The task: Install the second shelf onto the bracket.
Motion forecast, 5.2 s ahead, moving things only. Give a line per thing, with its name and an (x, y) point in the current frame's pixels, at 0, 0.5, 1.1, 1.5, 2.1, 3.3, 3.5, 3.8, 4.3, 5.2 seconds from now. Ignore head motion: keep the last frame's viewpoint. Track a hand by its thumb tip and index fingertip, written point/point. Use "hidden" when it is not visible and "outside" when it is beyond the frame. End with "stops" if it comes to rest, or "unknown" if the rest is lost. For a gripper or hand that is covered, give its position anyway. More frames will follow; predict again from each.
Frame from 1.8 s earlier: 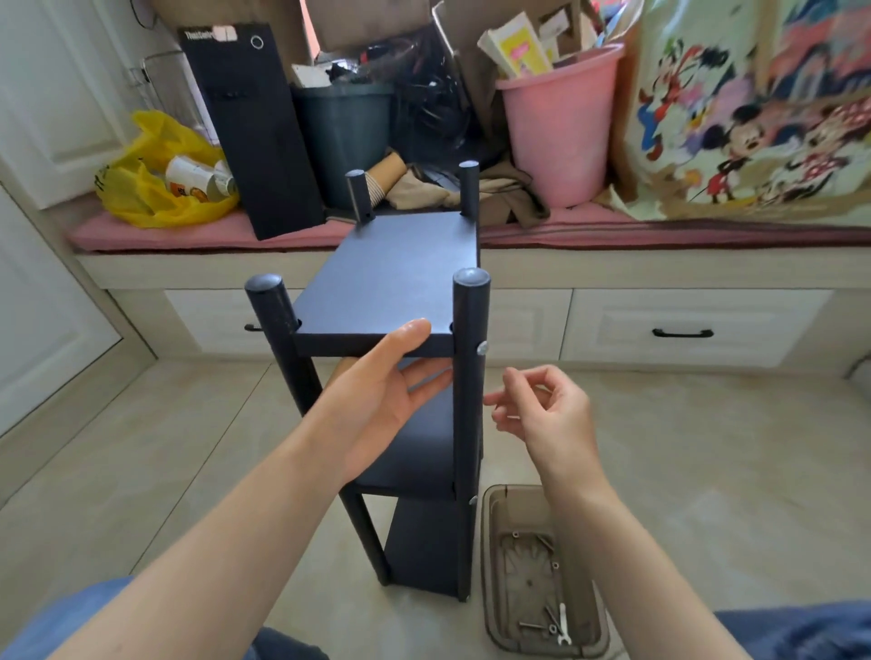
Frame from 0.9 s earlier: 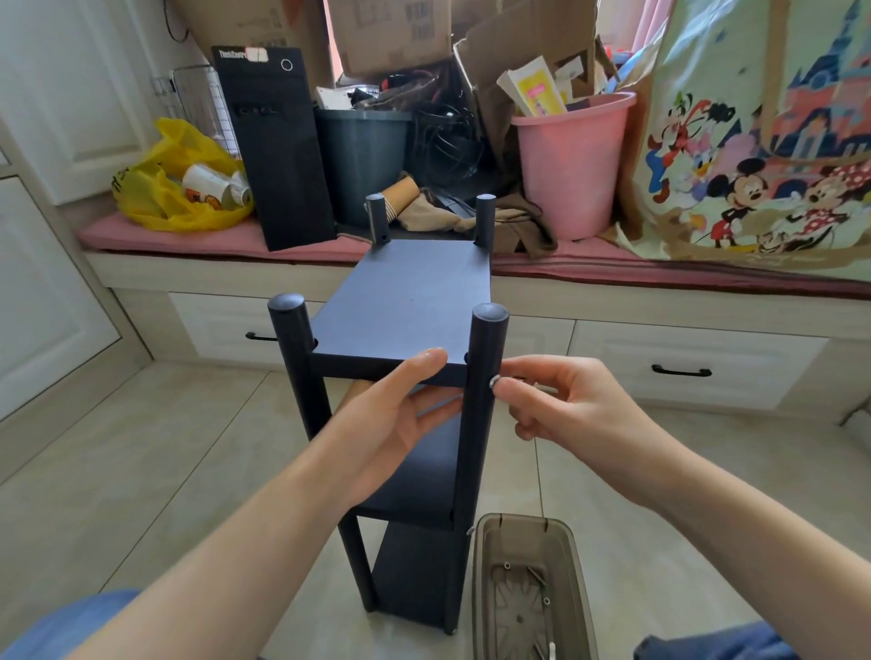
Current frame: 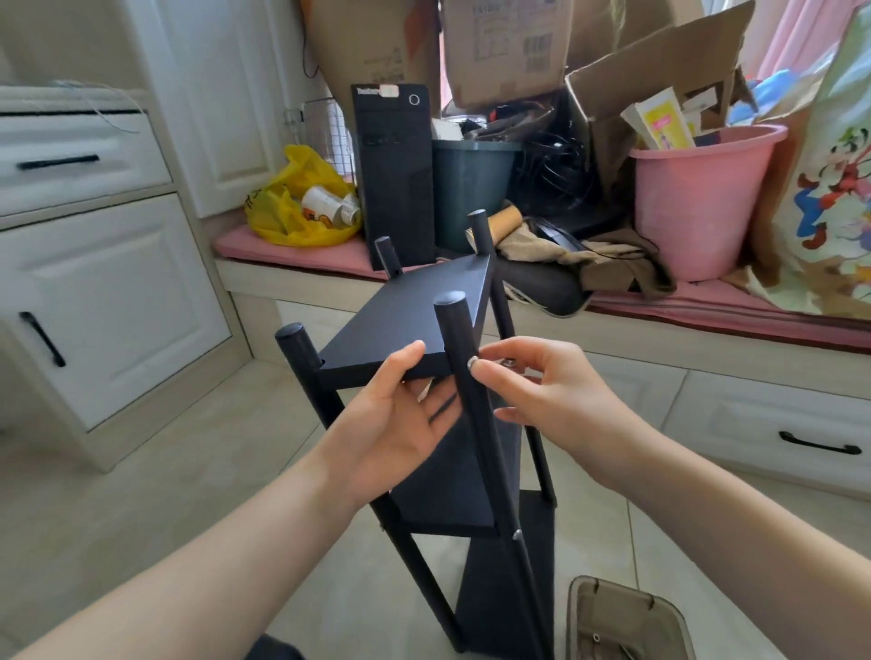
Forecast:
black three-tier shelf rack: (449, 442) (339, 458) (346, 486) (357, 509) (372, 520) (386, 513) (388, 512) (387, 510) (382, 513) (417, 519)
silver bolt: (472, 362) (276, 378) (235, 535) (248, 592) (245, 616) (291, 630) (290, 628) (288, 630) (286, 627) (291, 614)
small silver nut: (508, 362) (318, 380) (280, 507) (295, 552) (291, 581) hidden hidden hidden hidden hidden
left hand: (431, 345)/(462, 343) (254, 383)/(293, 377) (262, 534)/(283, 526) (267, 589)/(289, 570) (255, 641)/(283, 648) (307, 639)/(299, 608) (311, 647)/(298, 589) (309, 650)/(292, 582) (309, 656)/(286, 560) (316, 485)/(297, 484)
right hand: (472, 359)/(470, 357) (271, 374)/(286, 382) (235, 534)/(257, 503) (251, 595)/(273, 555) (246, 618)/(270, 593) (291, 560)/(322, 591) (287, 573)/(310, 574) (290, 579)/(310, 573) (308, 514)/(328, 527) (324, 462)/(328, 453)

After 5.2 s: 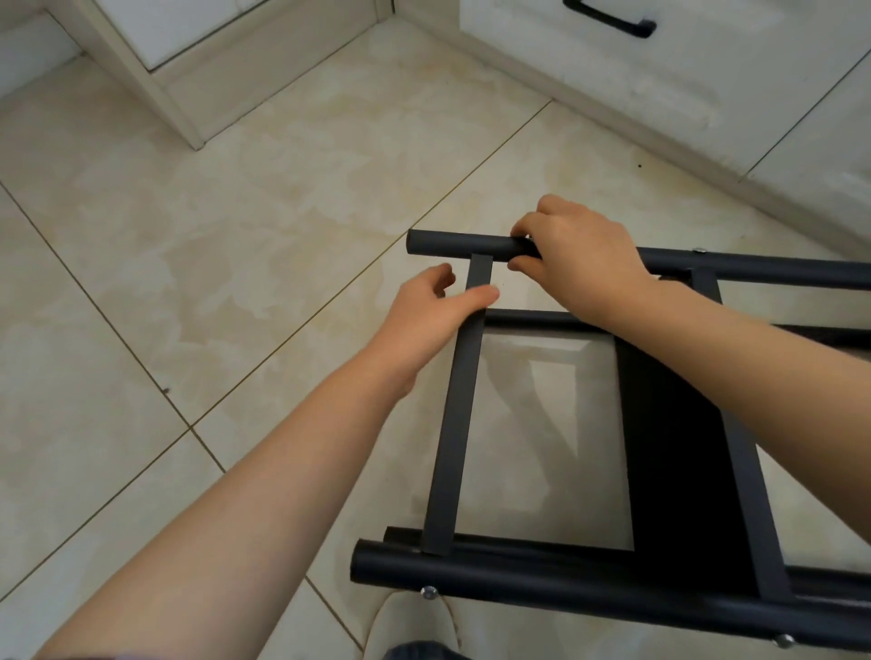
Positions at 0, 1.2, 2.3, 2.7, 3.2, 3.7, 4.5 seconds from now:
black three-tier shelf rack: (680, 435) (672, 432) (686, 422) (702, 440) (694, 440) (689, 448) (683, 449)
silver bolt: (429, 592) (429, 592) (429, 592) (430, 603) (432, 595) (421, 618) (424, 611)
left hand: (491, 289)/(450, 265) (473, 281)/(466, 282) (452, 444)/(440, 362) (450, 612)/(451, 468) (438, 594)/(437, 467) (433, 611)/(457, 480) (437, 593)/(455, 487)
right hand: (511, 248)/(520, 228) (506, 256)/(512, 234) (514, 422)/(487, 421) (418, 440)/(477, 491) (429, 443)/(447, 496) (473, 508)/(445, 519) (442, 517)/(437, 525)

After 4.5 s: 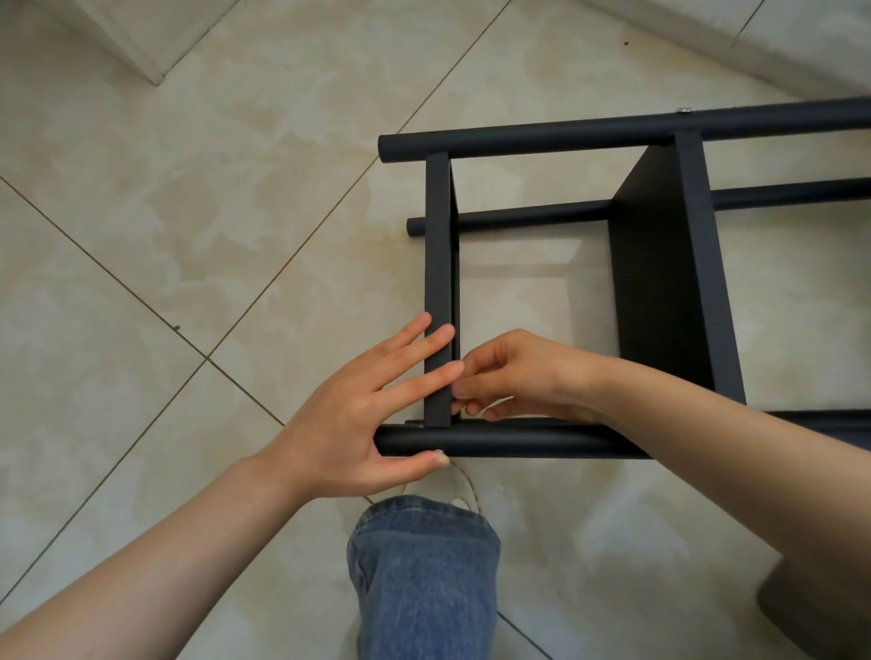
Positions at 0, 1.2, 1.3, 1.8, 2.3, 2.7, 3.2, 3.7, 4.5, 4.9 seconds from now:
right hand: (449, 389)/(446, 398) (441, 415)/(435, 420) (442, 416)/(437, 423) (442, 411)/(444, 422) (445, 414)/(438, 424) (446, 415)/(441, 420) (446, 417)/(444, 422) (441, 418)/(435, 421) (441, 416)/(432, 423) (442, 419)/(438, 428)

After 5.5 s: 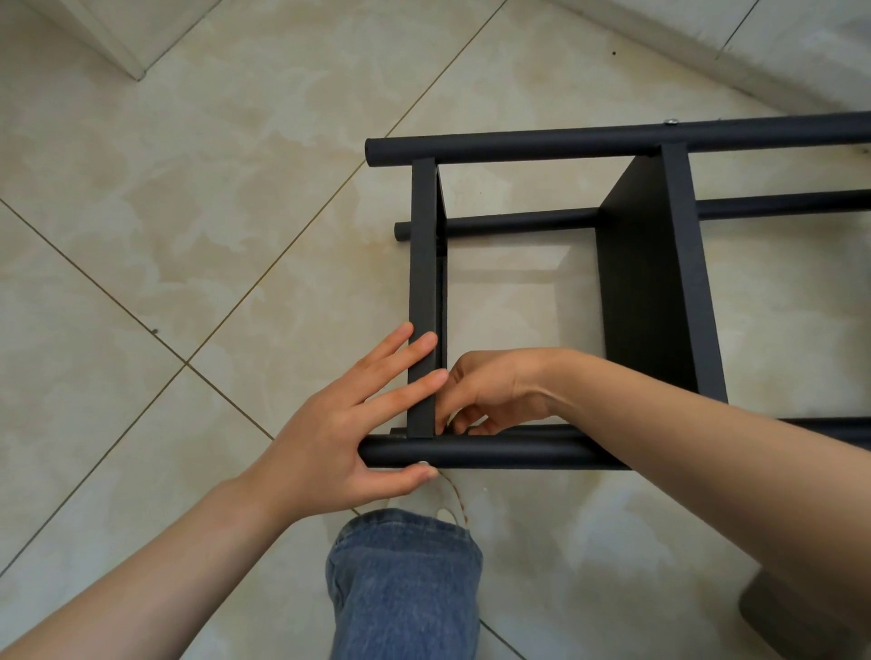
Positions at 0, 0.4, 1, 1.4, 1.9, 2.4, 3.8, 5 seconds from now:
left hand: (439, 457)/(441, 367) (439, 457)/(441, 367) (440, 456)/(442, 366) (439, 456)/(441, 365) (438, 463)/(440, 365) (435, 442)/(415, 374) unknown
right hand: (428, 429)/(424, 433) (431, 430)/(430, 434) (431, 431)/(426, 436) (430, 430)/(430, 436) (440, 418)/(433, 434) (481, 427)/(469, 427) unknown

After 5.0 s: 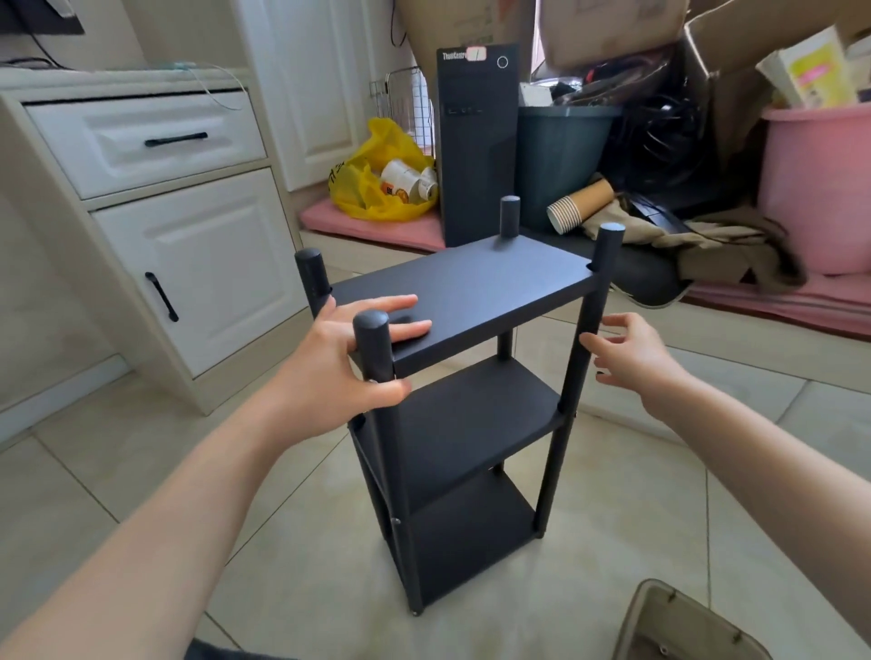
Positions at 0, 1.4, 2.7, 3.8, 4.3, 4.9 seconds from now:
black three-tier shelf rack: (460, 415) (478, 420) (527, 447) (505, 446) (505, 452) (511, 450)
left hand: (408, 380)/(431, 321) (354, 322)/(327, 314) (543, 338)/(552, 338) (430, 313)/(444, 331) (457, 303)/(445, 301) (582, 434)/(547, 449)
right hand: (582, 333)/(600, 319) (598, 382)/(603, 356) (661, 362)/(660, 331) (588, 404)/(590, 377) (573, 415)/(581, 386) (602, 413)/(581, 399)

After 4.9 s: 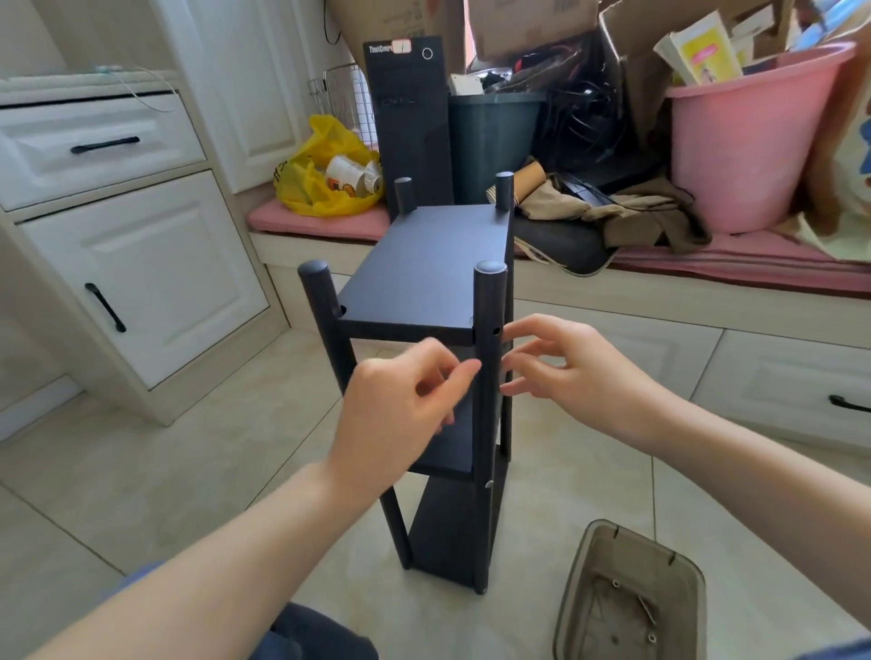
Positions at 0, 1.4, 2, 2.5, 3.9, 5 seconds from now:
translucent brown plastic bin: (630, 599) (630, 599) (630, 599) (629, 622) (555, 606) (550, 607)
left hand: (480, 364)/(460, 387) (477, 326)/(498, 308) (484, 338)/(492, 321) (486, 339)/(491, 323) (489, 345)/(494, 332) (486, 341)/(491, 322)
right hand: (509, 353)/(490, 343) (508, 288)/(485, 251) (567, 408)/(559, 410) (555, 577)/(585, 586) (529, 657)/(522, 649) (520, 559)/(516, 560)

